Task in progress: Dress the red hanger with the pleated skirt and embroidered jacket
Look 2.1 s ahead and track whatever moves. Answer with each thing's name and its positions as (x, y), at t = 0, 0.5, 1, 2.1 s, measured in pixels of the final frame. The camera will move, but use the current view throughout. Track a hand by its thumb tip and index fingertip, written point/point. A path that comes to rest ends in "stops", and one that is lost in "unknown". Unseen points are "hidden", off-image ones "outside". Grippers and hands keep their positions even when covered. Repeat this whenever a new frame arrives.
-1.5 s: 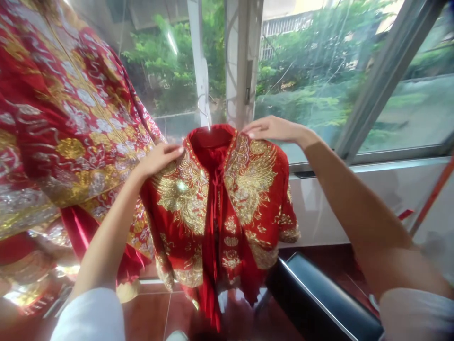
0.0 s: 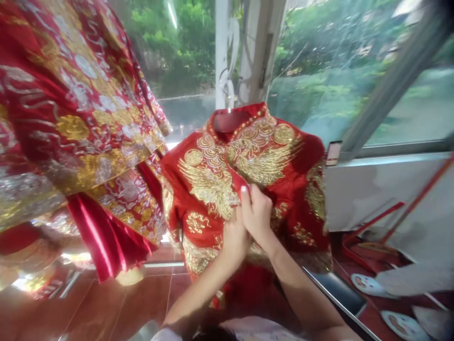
red jacket with gold embroidery: (238, 185) (232, 178) (236, 173) (237, 180)
left hand: (243, 219)/(245, 212) (228, 248)/(227, 244) unknown
right hand: (243, 185)/(242, 195) (243, 248)/(244, 240) (262, 258)/(263, 252) (252, 264)/(257, 254)

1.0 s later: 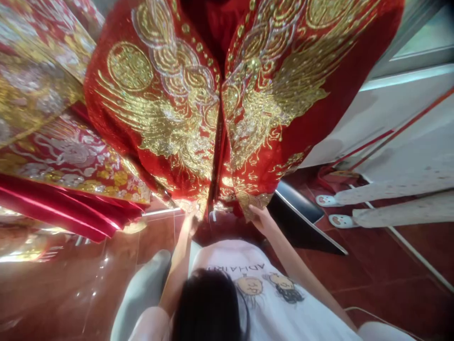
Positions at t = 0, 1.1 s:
red jacket with gold embroidery: (221, 114) (222, 123)
right hand: (249, 205)/(250, 198) (239, 215)/(245, 204)

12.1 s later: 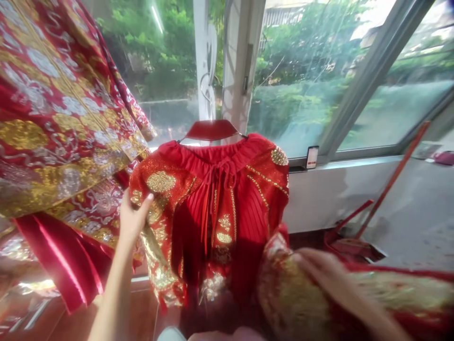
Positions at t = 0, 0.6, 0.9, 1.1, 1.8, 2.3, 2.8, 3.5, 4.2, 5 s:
red jacket with gold embroidery: (319, 298) (327, 312) (324, 306) (313, 316) hidden hidden hidden hidden hidden hidden
red pleated skirt: (213, 218) (212, 211) (215, 212) (223, 221) (217, 212) (220, 213) (222, 204) (223, 203) (221, 197) (220, 193)
left hand: (153, 196)/(143, 190) (208, 240)/(212, 240) (221, 264)/(216, 269) (215, 200)/(214, 185) (231, 283)/(219, 269) (217, 207)/(217, 204) (213, 217)/(220, 219) (215, 217)/(222, 222) (219, 214)/(225, 221) (218, 216)/(227, 220)
right hand: (280, 258)/(285, 272) (271, 285)/(268, 281) (272, 286)/(270, 283) (261, 239)/(261, 234) (232, 208)/(226, 206) (234, 204)/(231, 201) (227, 217)/(225, 213) (228, 218)/(226, 215) (234, 216)/(231, 216) (236, 221)/(235, 227)

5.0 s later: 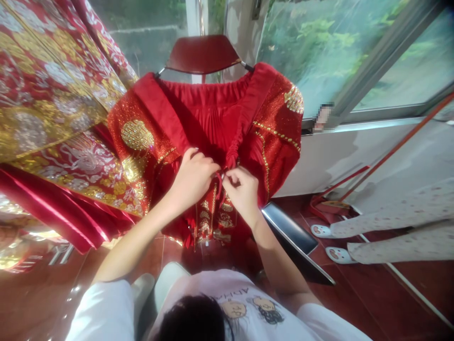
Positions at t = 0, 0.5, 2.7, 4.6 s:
red pleated skirt: (211, 152) (210, 158) (214, 218) (203, 202)
left hand: (207, 171)/(217, 177) (193, 175)/(207, 177) (135, 171)/(133, 171) (40, 32)/(49, 37)
right hand: (225, 177)/(224, 183) (215, 200)/(217, 206) (273, 135)/(271, 131) (269, 104)/(264, 118)

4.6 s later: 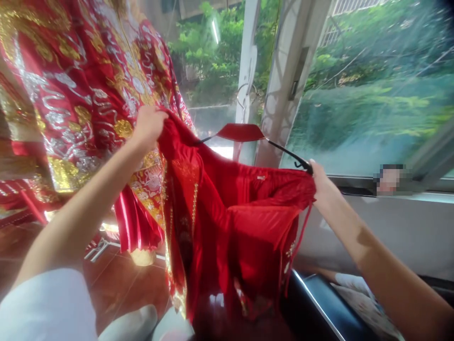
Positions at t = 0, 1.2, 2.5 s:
red pleated skirt: (231, 232) (268, 218) (239, 217)
left hand: (171, 124)/(172, 125) (279, 131)/(269, 136) (204, 134)/(194, 147)
right hand: (302, 162)/(296, 172) (353, 101)/(373, 89) (279, 140)/(293, 152)

